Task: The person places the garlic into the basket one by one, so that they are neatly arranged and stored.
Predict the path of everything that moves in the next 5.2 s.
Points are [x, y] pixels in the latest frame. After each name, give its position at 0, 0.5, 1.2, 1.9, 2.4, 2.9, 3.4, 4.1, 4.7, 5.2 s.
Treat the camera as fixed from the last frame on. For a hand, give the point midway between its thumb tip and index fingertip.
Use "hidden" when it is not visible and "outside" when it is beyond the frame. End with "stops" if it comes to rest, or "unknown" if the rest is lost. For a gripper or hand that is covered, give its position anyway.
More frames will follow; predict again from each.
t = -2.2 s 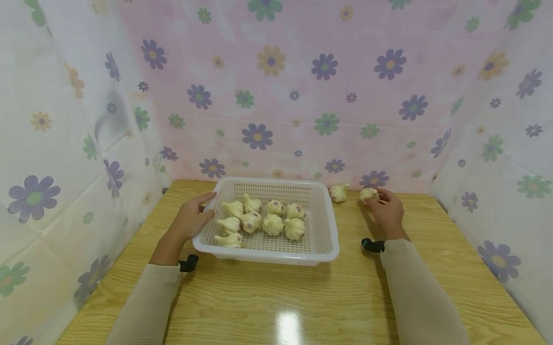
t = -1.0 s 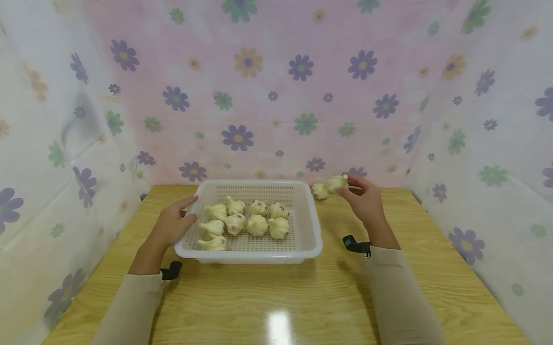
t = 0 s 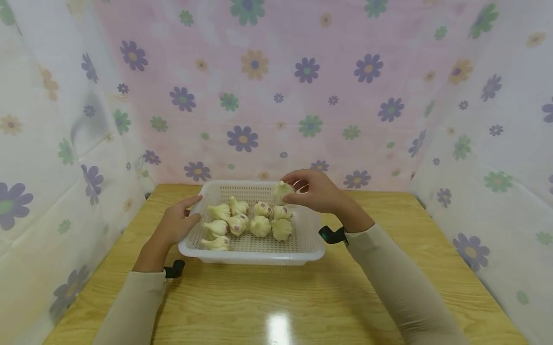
white garlic bulb: [283, 192] [258, 216] [244, 230] [241, 240] [242, 242] [242, 242] [241, 243] [243, 245] [251, 246] [251, 246]
right hand: [286, 192] [259, 214] [249, 230] [246, 237] [244, 240] [244, 240] [243, 240] [243, 239] [249, 229] [255, 220]

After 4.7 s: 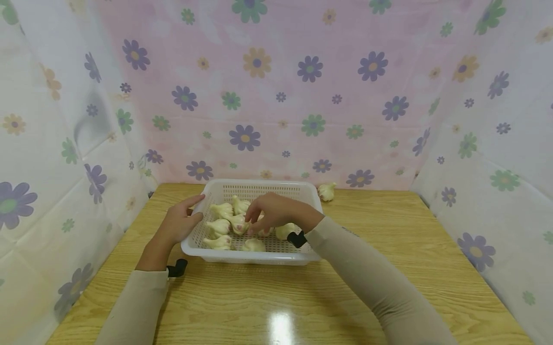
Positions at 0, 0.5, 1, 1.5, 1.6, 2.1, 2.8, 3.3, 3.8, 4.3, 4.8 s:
white garlic bulb: [326, 193] [326, 193] [326, 193] [326, 193] [326, 193] [326, 193] [327, 190] [326, 191] [332, 192] [337, 197] [345, 194]
right hand: [251, 229] [257, 220] [279, 192] [320, 171] [329, 170] [351, 183] [337, 192] [332, 191] [338, 192] [344, 198] [351, 193]

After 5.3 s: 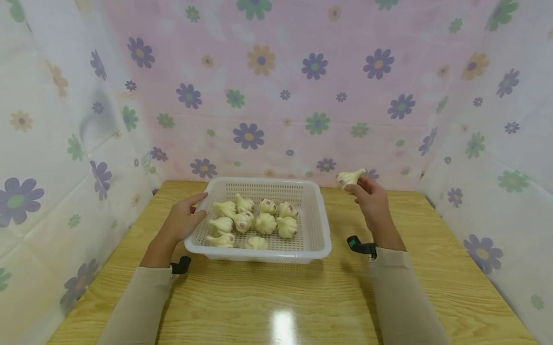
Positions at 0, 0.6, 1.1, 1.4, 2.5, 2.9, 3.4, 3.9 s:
white garlic bulb: [348, 179] [315, 179] [281, 203] [280, 217] [280, 243] stops
right hand: [355, 179] [320, 183] [289, 205] [288, 218] [288, 237] [285, 238] [284, 236] [289, 229]

